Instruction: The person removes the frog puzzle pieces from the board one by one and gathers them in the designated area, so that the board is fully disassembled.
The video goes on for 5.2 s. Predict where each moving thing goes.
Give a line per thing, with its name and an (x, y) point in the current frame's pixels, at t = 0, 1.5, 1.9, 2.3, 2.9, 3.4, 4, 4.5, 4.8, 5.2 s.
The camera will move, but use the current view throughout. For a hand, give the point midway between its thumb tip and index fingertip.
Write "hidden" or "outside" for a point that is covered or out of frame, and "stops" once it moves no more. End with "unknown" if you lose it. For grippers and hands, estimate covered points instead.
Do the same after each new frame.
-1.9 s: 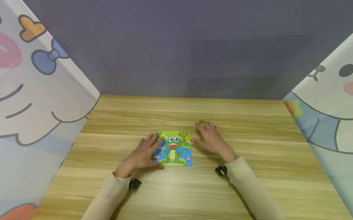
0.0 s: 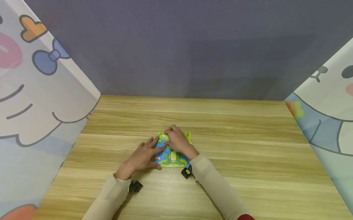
green and blue puzzle piece with white flower: (164, 138) (164, 139) (165, 139) (165, 138) (166, 138) (167, 137) (179, 135) (189, 133) (195, 133) (203, 134)
right hand: (162, 140) (163, 140) (163, 140) (163, 141) (164, 141) (166, 140) (177, 137) (189, 134) (196, 134) (205, 135)

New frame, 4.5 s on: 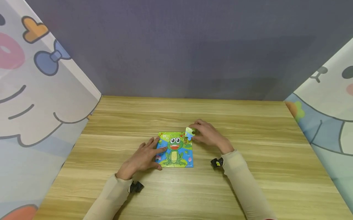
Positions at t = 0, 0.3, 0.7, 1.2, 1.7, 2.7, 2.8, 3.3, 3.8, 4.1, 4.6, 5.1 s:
green and blue puzzle piece with white flower: (190, 133) (196, 133) (204, 134) (211, 136) (214, 137) stops
right hand: (190, 134) (197, 134) (205, 135) (213, 137) (217, 138) (217, 138) (217, 137) (218, 137) (216, 133) (205, 130) (186, 132) (173, 137)

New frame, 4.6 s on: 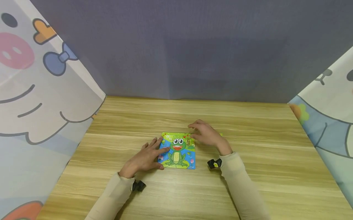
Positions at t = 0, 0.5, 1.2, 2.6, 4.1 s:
right hand: (189, 133) (176, 137) (169, 142) (168, 144) (173, 140)

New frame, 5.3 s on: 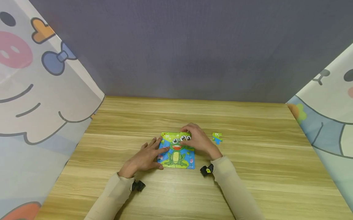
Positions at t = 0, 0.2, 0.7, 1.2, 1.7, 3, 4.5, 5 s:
puzzle piece with frog eyes: (185, 137) (190, 137) (202, 136) (214, 136) (225, 137) (234, 138) stops
right hand: (179, 139) (184, 139) (197, 138) (210, 138) (222, 139) (231, 141) (221, 131) (205, 133)

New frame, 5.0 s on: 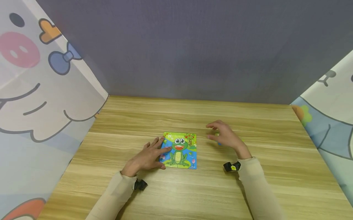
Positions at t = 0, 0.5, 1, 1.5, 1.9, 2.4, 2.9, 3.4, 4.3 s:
right hand: (208, 133) (197, 136) (189, 139) (185, 143) (184, 145) (183, 148) (183, 148) (183, 148) (184, 143)

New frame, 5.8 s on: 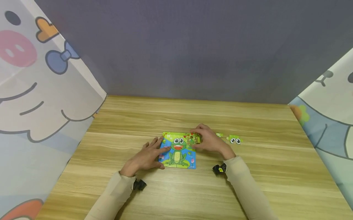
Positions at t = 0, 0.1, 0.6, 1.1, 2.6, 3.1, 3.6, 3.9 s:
green puzzle piece with fruit tree: (195, 139) (197, 138) (209, 138) (218, 137) (244, 140) (248, 140) stops
right hand: (190, 141) (192, 141) (206, 140) (216, 140) (243, 141) (248, 142) stops

